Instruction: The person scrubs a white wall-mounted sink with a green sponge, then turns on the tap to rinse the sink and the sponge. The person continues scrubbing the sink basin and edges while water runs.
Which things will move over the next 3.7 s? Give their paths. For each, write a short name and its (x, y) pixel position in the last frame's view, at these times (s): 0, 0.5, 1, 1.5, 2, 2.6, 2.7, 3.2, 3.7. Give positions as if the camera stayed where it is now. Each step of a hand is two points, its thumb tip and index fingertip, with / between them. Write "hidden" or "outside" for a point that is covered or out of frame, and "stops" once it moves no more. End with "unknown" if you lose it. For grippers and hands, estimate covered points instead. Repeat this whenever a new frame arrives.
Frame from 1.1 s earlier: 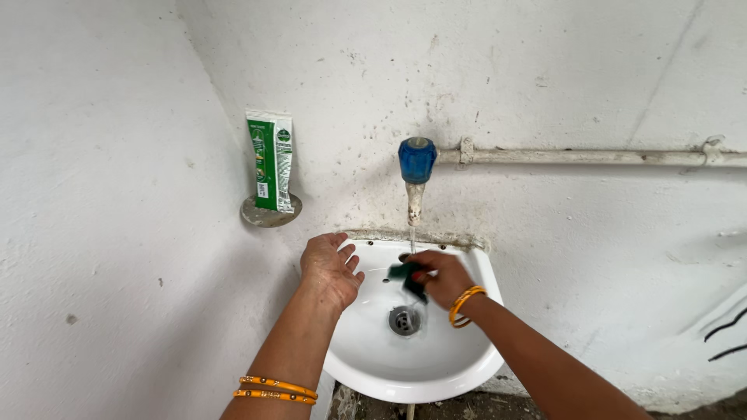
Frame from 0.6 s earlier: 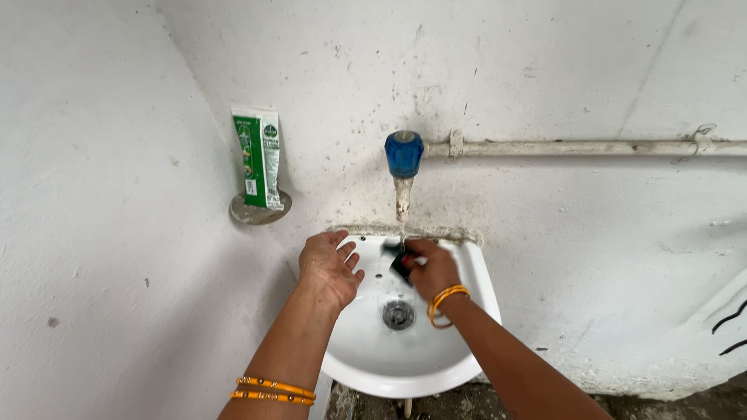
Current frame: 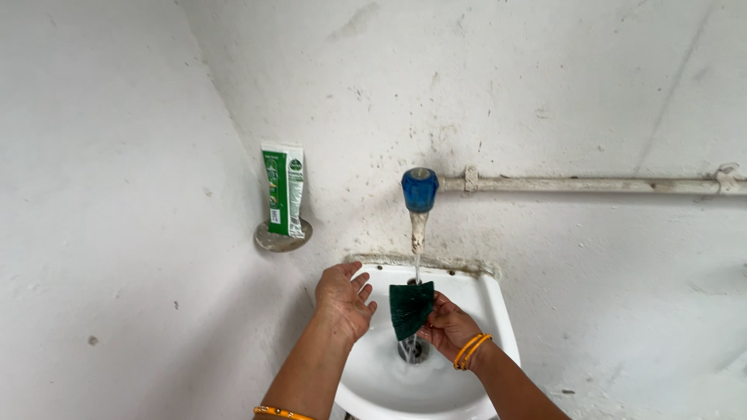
dark green scouring sponge: (410, 307) (444, 293) (461, 269) (467, 299) (466, 296) (461, 345) (441, 348) (283, 221) (284, 232)
green and white Dettol tube: (284, 190) (284, 190) (284, 190) (284, 190) (284, 190) (284, 190) (288, 178) (236, 265) (259, 282)
left hand: (346, 268)/(358, 264) (336, 264)/(349, 260) (362, 255)/(372, 251) (367, 265)/(375, 259) (305, 244)/(307, 248) (327, 195)/(267, 173) (325, 199)/(267, 172) (269, 278)/(231, 253) (292, 298)/(265, 273)
right hand: (427, 315)/(422, 293) (444, 287)/(437, 278) (466, 266)/(460, 251) (472, 291)/(469, 280) (475, 292)/(467, 279) (469, 342)/(462, 326) (453, 353)/(445, 339) (292, 225)/(285, 216) (282, 252)/(282, 231)

